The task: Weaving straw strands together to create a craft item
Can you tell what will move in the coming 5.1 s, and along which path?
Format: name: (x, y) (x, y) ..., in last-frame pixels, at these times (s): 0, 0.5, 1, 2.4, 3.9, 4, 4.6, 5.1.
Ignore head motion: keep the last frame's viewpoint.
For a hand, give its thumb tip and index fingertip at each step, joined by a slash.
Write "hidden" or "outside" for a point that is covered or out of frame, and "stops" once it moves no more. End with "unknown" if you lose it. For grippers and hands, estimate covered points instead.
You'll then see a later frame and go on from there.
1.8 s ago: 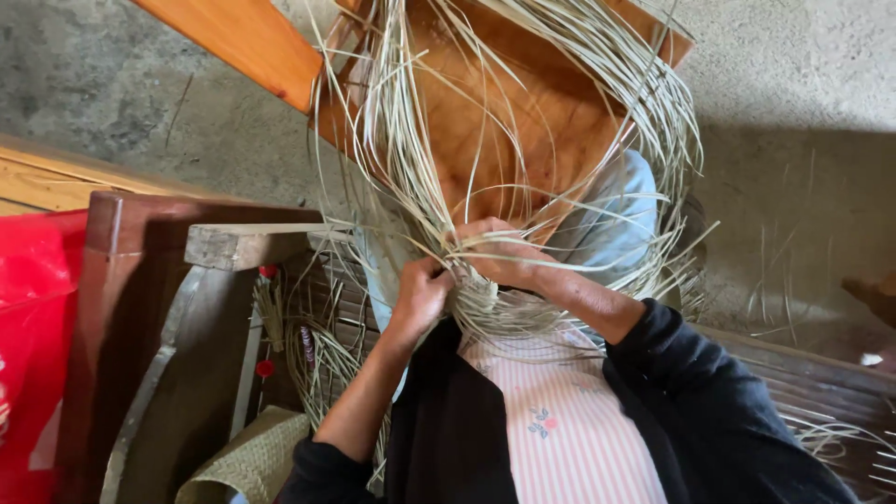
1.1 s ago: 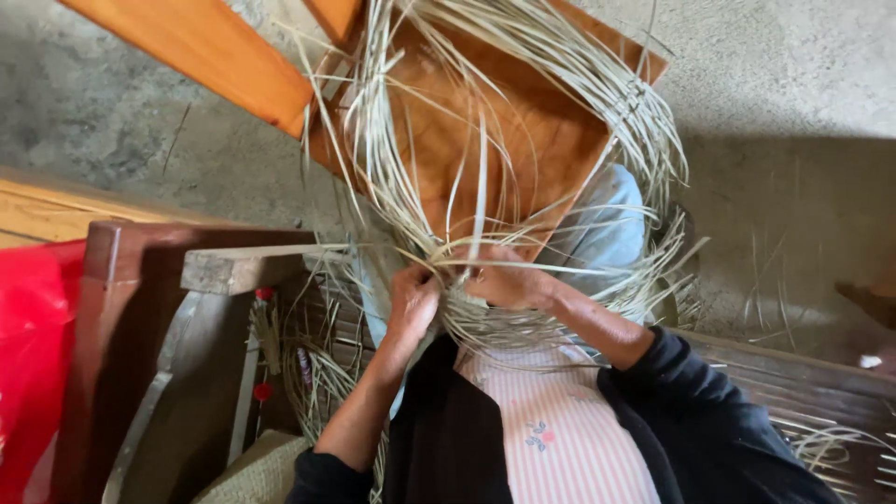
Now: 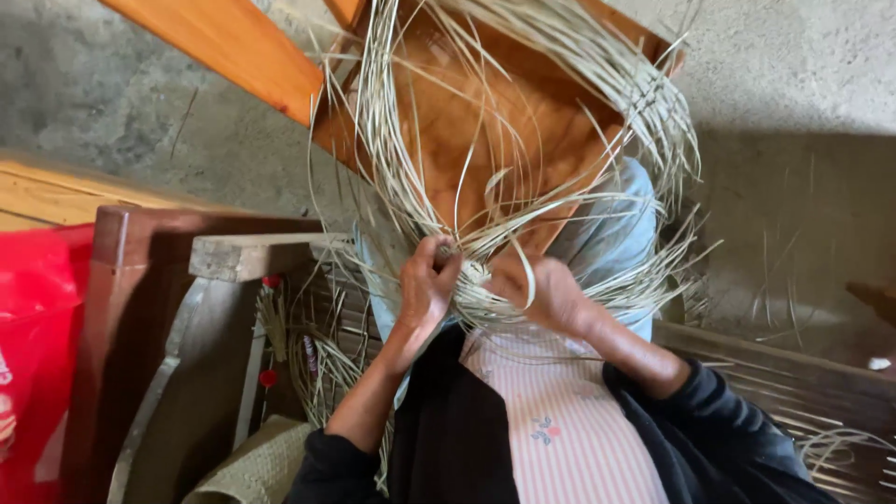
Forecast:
partly woven straw piece: (472, 284) (464, 291) (472, 291) (463, 304) (463, 304) (463, 304) (463, 304) (467, 292)
single straw strand: hidden hidden hidden (494, 230) (487, 297) (493, 295) (378, 162) (464, 262)
left hand: (459, 257)/(452, 243) (378, 205)/(380, 206) (459, 256)/(450, 267) (465, 258)/(486, 285) (316, 183)/(317, 205) (312, 183)/(313, 207) (327, 183)/(276, 178) (448, 264)/(449, 265)
right hand: (480, 292)/(497, 284) (488, 317)/(495, 322) (511, 313)/(508, 308) (475, 296)/(479, 287) (683, 385)/(684, 406) (702, 389)/(695, 414) (600, 251)/(602, 243) (478, 259)/(478, 250)

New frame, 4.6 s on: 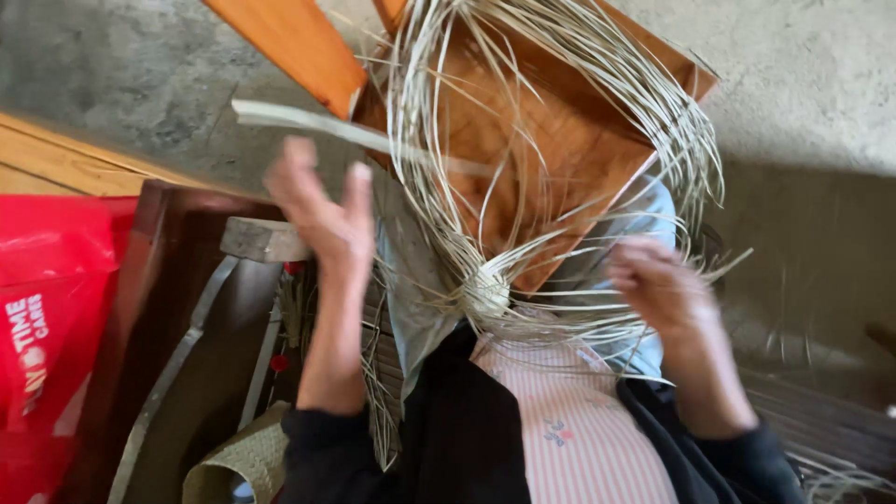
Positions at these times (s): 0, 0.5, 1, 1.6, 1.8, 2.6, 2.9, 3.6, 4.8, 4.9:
single straw strand: (413, 154) (487, 258) (496, 258) (524, 247) hidden hidden hidden hidden hidden hidden
left hand: (366, 167)/(319, 158) (471, 260)/(472, 261) (474, 268)/(467, 271) (465, 280)/(463, 281) (467, 280)/(467, 280) (467, 282)/(465, 281) (464, 281)/(462, 280) (462, 281)/(460, 279) (471, 280)/(472, 277) (467, 277)/(471, 277)
right hand: (624, 259)/(626, 251) (501, 257)/(502, 247) (536, 249)/(541, 229) (522, 273)/(522, 264) (509, 314)/(498, 301) (493, 333)/(483, 302) (530, 315)/(513, 288) (454, 275)/(471, 269) (467, 267)/(482, 269) (470, 276)/(484, 273)

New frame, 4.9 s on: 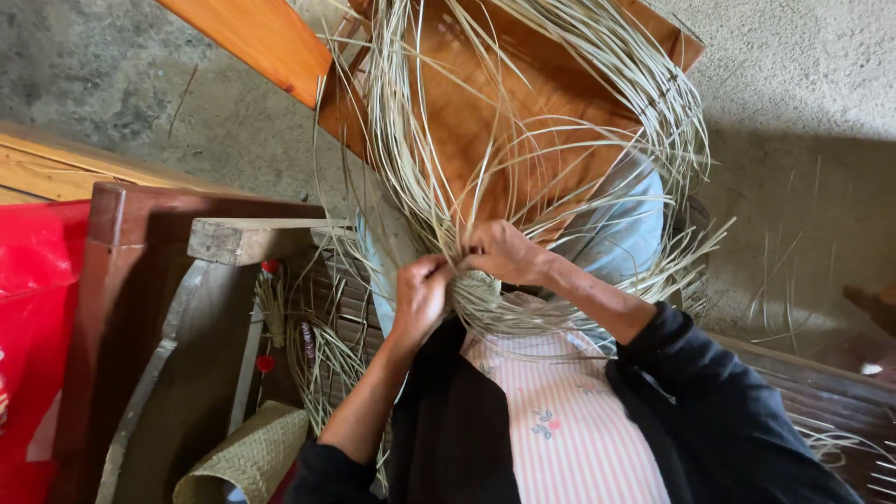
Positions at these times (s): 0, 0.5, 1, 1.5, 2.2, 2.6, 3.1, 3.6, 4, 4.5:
single straw strand: hidden hidden hidden hidden hidden hidden hidden (580, 30) (524, 84) (477, 261)
left hand: (454, 267)/(459, 267) (459, 271)/(459, 271) (463, 266)/(462, 269) (455, 255)/(453, 262) (470, 251)/(468, 249) (394, 195)/(379, 209) (435, 241)/(433, 258) (423, 242)/(427, 257) (466, 256)/(466, 264) (446, 222)/(459, 232)
right hand: (458, 266)/(472, 262) (455, 255)/(461, 252) (462, 247)/(462, 245) (573, 223)/(565, 230) (507, 295)/(512, 294) (499, 290)/(514, 304) (591, 76)/(589, 72) (564, 40)/(579, 44) (556, 114)/(555, 130) (504, 312)/(510, 318)

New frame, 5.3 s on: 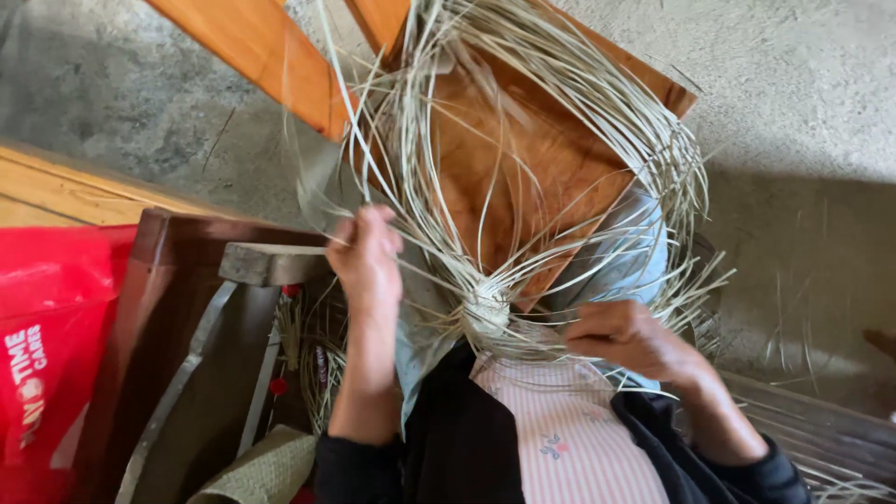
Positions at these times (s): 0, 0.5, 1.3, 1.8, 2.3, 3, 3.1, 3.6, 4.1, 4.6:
single straw strand: (469, 291) (482, 301) (490, 260) (471, 270) (487, 275) hidden hidden hidden hidden hidden
left hand: (376, 207)/(391, 221) (347, 186)/(354, 197) (497, 271)/(491, 261) (461, 277)/(467, 275) (454, 291)/(454, 293) (460, 296)/(459, 294) (458, 298)/(459, 297) (462, 297)/(462, 291) stops
right hand: (568, 346)/(561, 348) (638, 380)/(635, 382) (496, 252)/(502, 245) (474, 276)/(480, 273) (558, 198)/(556, 190) (503, 325)/(498, 287) (490, 312)/(486, 265) (455, 289)/(471, 282) (461, 287)/(474, 282) (462, 280)/(470, 286)

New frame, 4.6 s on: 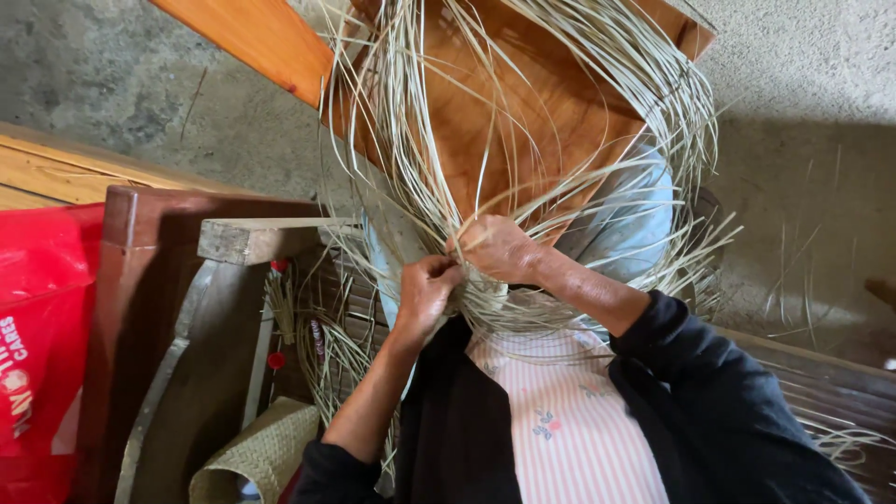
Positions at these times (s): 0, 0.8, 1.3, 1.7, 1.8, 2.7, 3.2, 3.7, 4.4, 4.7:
single straw strand: hidden hidden hidden hidden hidden (587, 63) (475, 207) (458, 280) (498, 296) (431, 239)
left hand: (465, 270)/(463, 268) (463, 265)/(466, 267) (464, 260)/(457, 266) (445, 235)/(447, 235) (416, 214)/(418, 213) (356, 212)/(349, 202) (439, 226)/(465, 231) (336, 184)/(331, 188) (321, 172)/(315, 174) (286, 159)/(287, 162)
right hand: (458, 251)/(467, 257) (487, 273)/(463, 261) (582, 219)/(632, 178) (511, 300)/(521, 306) (514, 301)/(522, 304) (581, 66)/(587, 64) (462, 260)/(460, 267) (592, 361)/(589, 364) (745, 430)/(731, 428) (707, 265)/(708, 299)

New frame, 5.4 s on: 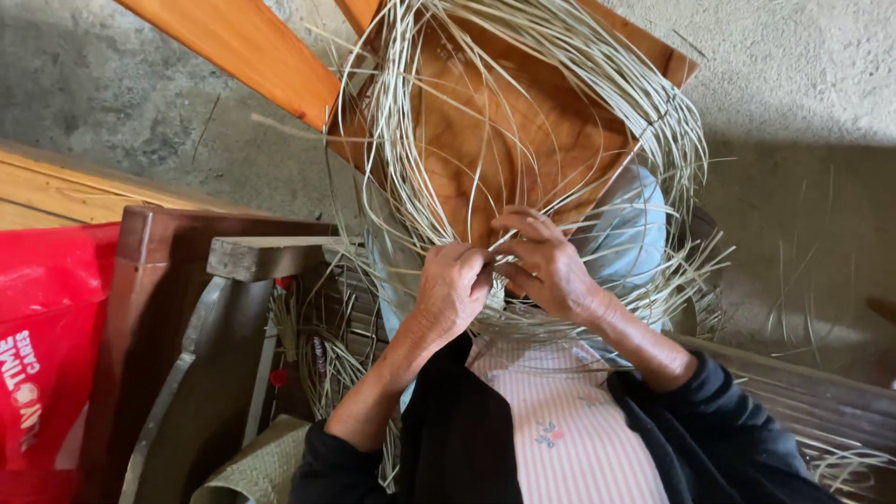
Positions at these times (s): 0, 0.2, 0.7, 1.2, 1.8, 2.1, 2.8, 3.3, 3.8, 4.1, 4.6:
partly woven straw piece: (491, 294) (490, 292) (476, 289) (479, 290) (476, 295) (475, 292) (476, 296) (476, 303) (477, 305) (476, 309) (472, 296)
single straw strand: (491, 251) (490, 254) (484, 263) (476, 263) (487, 250) (508, 233) hidden hidden hidden hidden hidden
left hand: (489, 267)/(492, 264) (487, 269)/(487, 269) (450, 263)/(453, 265) (449, 262)/(452, 256) (456, 268)/(454, 270) (440, 275)/(438, 278) (460, 276)/(457, 275) (456, 279)/(450, 277) (456, 282)/(458, 285) (456, 280)/(461, 286) (452, 273)/(452, 276)
right hand: (492, 264)/(493, 248) (491, 271)/(494, 266) (517, 283)/(518, 287) (489, 265)/(490, 263) (521, 224)/(520, 213) (622, 150)/(626, 137) (489, 300)/(481, 277) (447, 267)/(447, 263) (454, 264)/(451, 261) (464, 279)/(467, 279) (476, 279)/(458, 267)

